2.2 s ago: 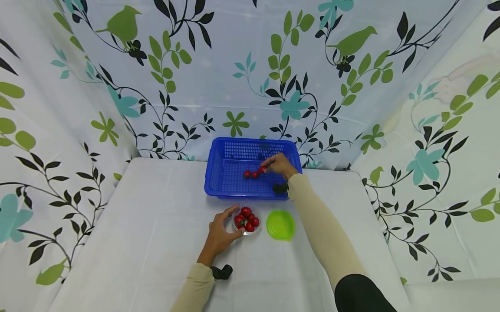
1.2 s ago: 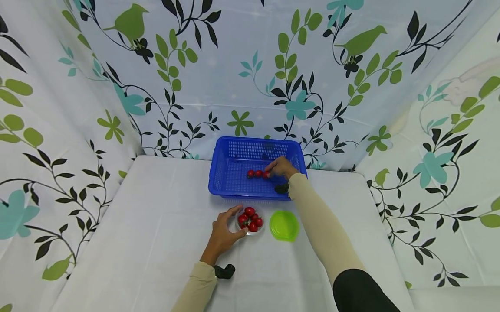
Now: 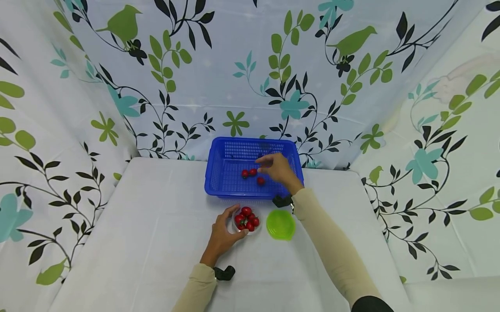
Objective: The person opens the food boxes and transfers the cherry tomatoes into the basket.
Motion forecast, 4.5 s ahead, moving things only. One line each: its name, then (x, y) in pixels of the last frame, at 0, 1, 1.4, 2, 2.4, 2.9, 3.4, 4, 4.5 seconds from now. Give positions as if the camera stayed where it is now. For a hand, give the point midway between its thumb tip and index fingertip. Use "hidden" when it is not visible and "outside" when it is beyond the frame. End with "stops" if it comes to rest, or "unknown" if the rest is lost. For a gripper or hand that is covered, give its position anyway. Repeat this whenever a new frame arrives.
right hand: (253, 167) (247, 200) (243, 208) (239, 216) (237, 217) (235, 218) (235, 218) (238, 216) (243, 210)

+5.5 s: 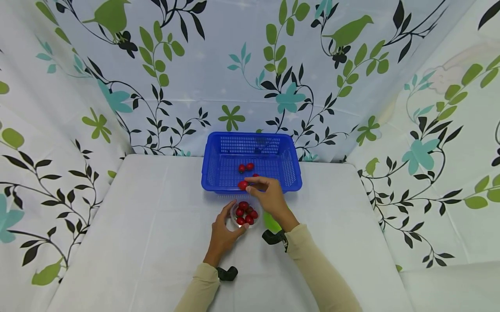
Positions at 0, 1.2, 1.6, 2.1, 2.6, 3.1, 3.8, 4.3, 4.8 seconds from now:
red cherry tomato: (243, 185) (248, 167) (251, 164) (252, 161) (254, 160) (256, 162) (258, 165) stops
right hand: (242, 184) (247, 166) (248, 163) (251, 160) (254, 159) (255, 161) (255, 164) stops

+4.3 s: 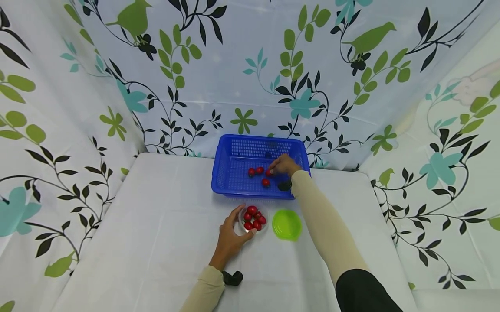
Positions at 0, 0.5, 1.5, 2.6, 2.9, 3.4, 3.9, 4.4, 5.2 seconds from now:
red cherry tomato: hidden hidden (253, 210) (253, 210) (253, 210) (252, 210) (248, 212) (249, 212) (259, 195)
right hand: (265, 171) (266, 171) (269, 159) (260, 204) (254, 208) (249, 210) (244, 211) (244, 211) (255, 194)

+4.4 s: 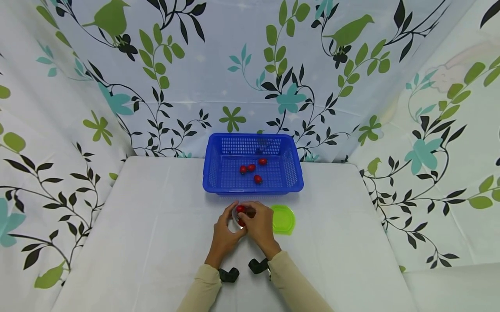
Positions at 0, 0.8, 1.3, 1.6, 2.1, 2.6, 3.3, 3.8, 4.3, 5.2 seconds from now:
red cherry tomato: (241, 209) (250, 192) (253, 178) (253, 174) (257, 167) (258, 163) (258, 161) (258, 161) (259, 162) (260, 166)
right hand: (236, 208) (245, 191) (248, 179) (250, 174) (253, 167) (254, 164) (254, 162) (253, 161) (254, 163) (255, 167)

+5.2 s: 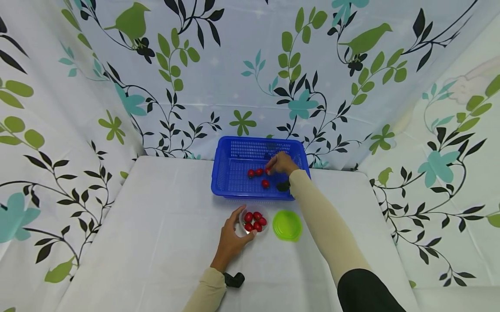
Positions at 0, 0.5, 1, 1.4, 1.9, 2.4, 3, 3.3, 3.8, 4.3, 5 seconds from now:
right hand: (264, 171) (264, 173) (263, 171) (264, 165) (264, 167) (265, 185) (257, 209) (254, 216) (254, 214) (248, 218) (241, 219)

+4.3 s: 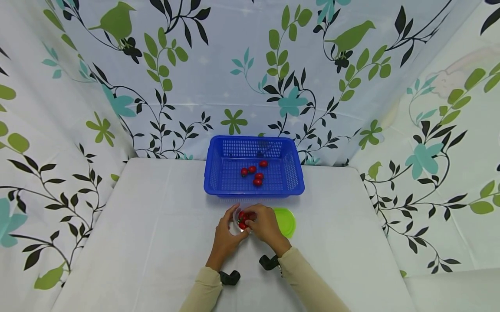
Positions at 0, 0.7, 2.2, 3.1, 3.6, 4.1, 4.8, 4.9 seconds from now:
red cherry tomato: (245, 216) (241, 217) (250, 192) (251, 172) (251, 170) (249, 165) stops
right hand: (241, 217) (235, 218) (244, 190) (246, 172) (247, 169) (244, 163) stops

